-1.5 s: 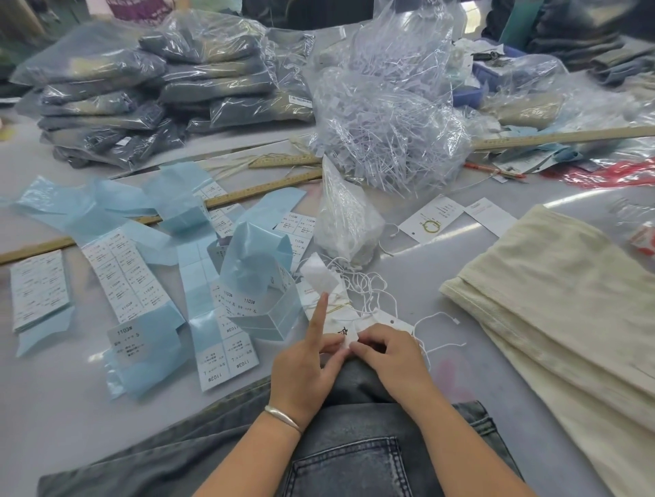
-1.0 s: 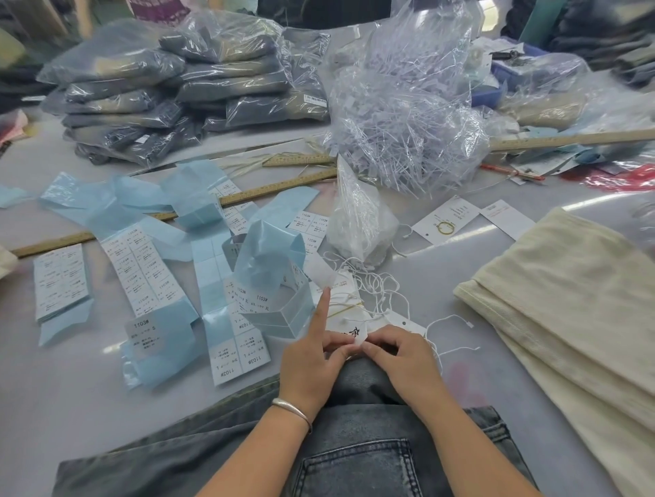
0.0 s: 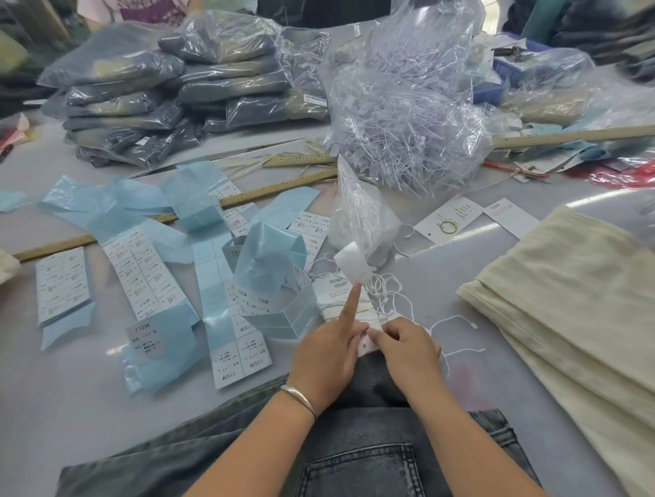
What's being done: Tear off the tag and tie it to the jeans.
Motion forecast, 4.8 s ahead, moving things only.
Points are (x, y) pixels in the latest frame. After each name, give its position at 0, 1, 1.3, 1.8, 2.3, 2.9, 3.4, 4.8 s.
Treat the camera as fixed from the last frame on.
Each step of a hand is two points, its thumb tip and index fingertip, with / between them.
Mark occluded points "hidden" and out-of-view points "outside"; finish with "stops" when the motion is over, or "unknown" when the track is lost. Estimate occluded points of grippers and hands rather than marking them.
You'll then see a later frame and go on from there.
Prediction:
white hang tag with calligraphy: (350, 320) (392, 428) outside hidden hidden outside hidden hidden
small white size sticker: (353, 263) (268, 246) (42, 384) hidden hidden hidden hidden hidden
left hand: (362, 332)/(354, 281) (374, 411)/(282, 286) outside/(75, 408) unknown
right hand: (374, 321)/(384, 344) (388, 383)/(401, 392) outside/(326, 488) unknown

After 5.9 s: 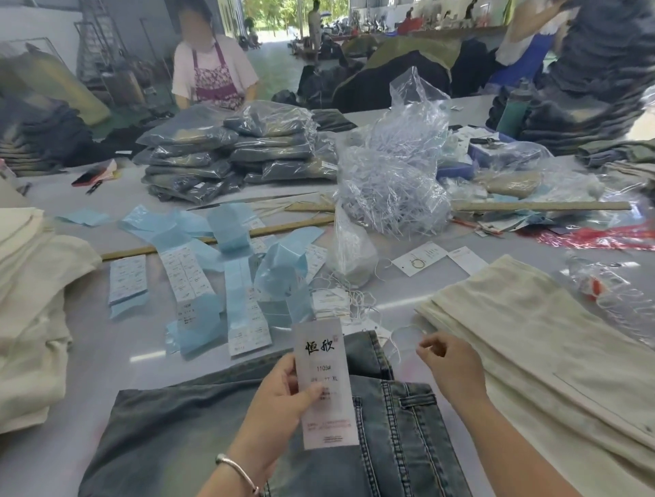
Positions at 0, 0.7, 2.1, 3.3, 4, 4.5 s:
white hang tag with calligraphy: (325, 383) (319, 378) outside (469, 457) (546, 447) (577, 443)
small white size sticker: (326, 382) (319, 382) hidden hidden hidden (586, 440)
white tag string: (404, 336) (396, 337) (367, 396) (430, 369) (434, 365) (422, 402)
left hand: (321, 386)/(324, 361) (305, 377)/(326, 352) (379, 441)/(367, 411) (432, 412)/(431, 394) (427, 375)/(428, 361) (417, 390)/(415, 391)
right hand: (418, 348)/(419, 351) (397, 345)/(399, 345) (364, 409)/(368, 421) (427, 391)/(430, 391) (525, 348)/(528, 351) (426, 397)/(421, 401)

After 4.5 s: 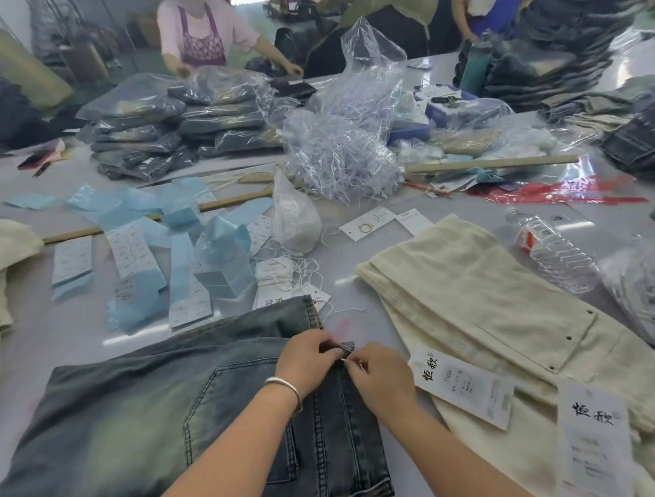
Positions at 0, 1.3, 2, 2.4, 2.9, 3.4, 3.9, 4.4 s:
white hang tag with calligraphy: (463, 386) (463, 386) (430, 368) (402, 354) (400, 350) (395, 350) (392, 354) (367, 355)
white tag string: (345, 359) (336, 344) (372, 359) (373, 348) (373, 332) (371, 333) (366, 340) (344, 351)
left hand: (341, 348)/(340, 348) (314, 329)/(321, 332) (368, 356)/(373, 354) (366, 331)/(369, 330) (371, 333)/(372, 333) (368, 331)/(369, 335) (366, 336)/(363, 339) (346, 361)/(338, 343)
right hand: (347, 353)/(345, 357) (359, 350)/(350, 344) (385, 360)/(389, 361) (380, 353)/(384, 355) (378, 333)/(378, 333) (372, 335)/(372, 333) (368, 342)/(371, 343) (363, 356)/(364, 350)

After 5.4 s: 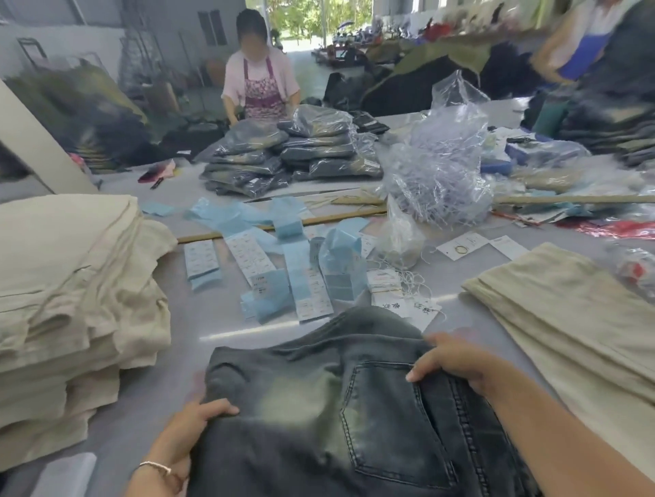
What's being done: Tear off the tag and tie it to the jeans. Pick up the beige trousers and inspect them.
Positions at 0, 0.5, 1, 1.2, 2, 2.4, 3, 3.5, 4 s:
dark faded jeans: (353, 410) outside outside outside (588, 297) stops
beige trousers: (61, 246) (61, 246) (61, 246) (61, 246) (61, 246) (61, 246) (2, 270) (32, 289) (67, 292)
left hand: (242, 417)/(241, 403) (486, 240)/(525, 240) outside (566, 255)/(547, 238) (311, 328)/(311, 319) (123, 305)/(123, 295) (57, 273)/(51, 270) outside outside
right hand: (410, 387)/(402, 370) outside outside outside (438, 358)/(432, 343) (297, 389)/(299, 388) (108, 264)/(104, 266) (51, 252)/(42, 245) (108, 192)/(75, 221)

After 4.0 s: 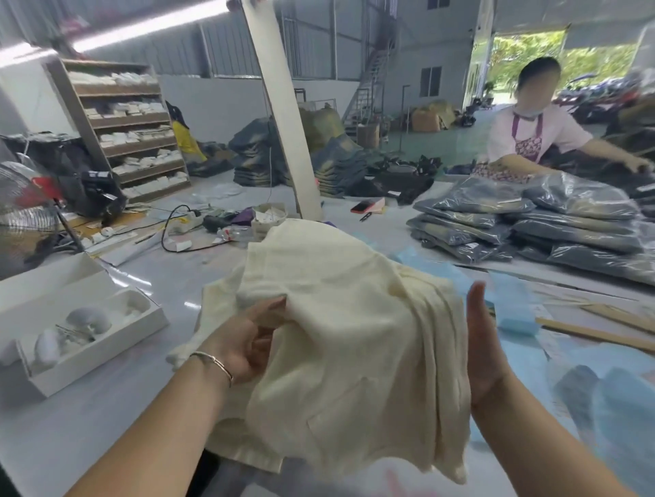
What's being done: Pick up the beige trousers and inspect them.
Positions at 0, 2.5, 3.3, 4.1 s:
beige trousers: (348, 354) outside outside outside
left hand: (289, 299)/(282, 322) outside outside outside
right hand: (443, 277)/(384, 287) outside outside outside

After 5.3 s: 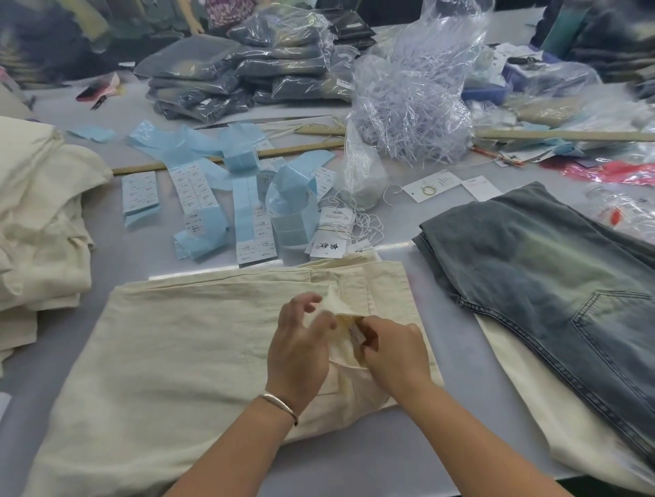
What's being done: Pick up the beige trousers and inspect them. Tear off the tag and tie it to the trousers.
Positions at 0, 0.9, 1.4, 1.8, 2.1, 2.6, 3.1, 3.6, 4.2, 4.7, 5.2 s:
beige trousers: (235, 364) (230, 367) (227, 368) (235, 364) (235, 367) (227, 372) (258, 337) stops
curled blue sticker strip: (293, 208) (293, 208) (293, 208) (293, 208) (293, 208) (293, 208) (293, 208) (292, 195) (261, 171) (264, 166) (276, 174)
left hand: (315, 334)/(332, 323) (353, 306)/(348, 336) (351, 332)/(359, 342) (341, 330)/(349, 340) (328, 340)/(336, 340) (322, 332)/(328, 347) (213, 218)/(225, 221) (283, 203)/(270, 217) (230, 172)/(250, 176) (237, 176)/(212, 137) (250, 178)/(222, 139)
right hand: (368, 341)/(360, 336) (360, 326)/(354, 329) (374, 333)/(360, 328) (360, 309)/(343, 313) (348, 270)/(325, 268) (341, 283)/(323, 282) (331, 245)/(324, 219) (307, 226)/(299, 229) (272, 173)/(280, 173) (253, 181)/(266, 161) (265, 157)/(277, 144)

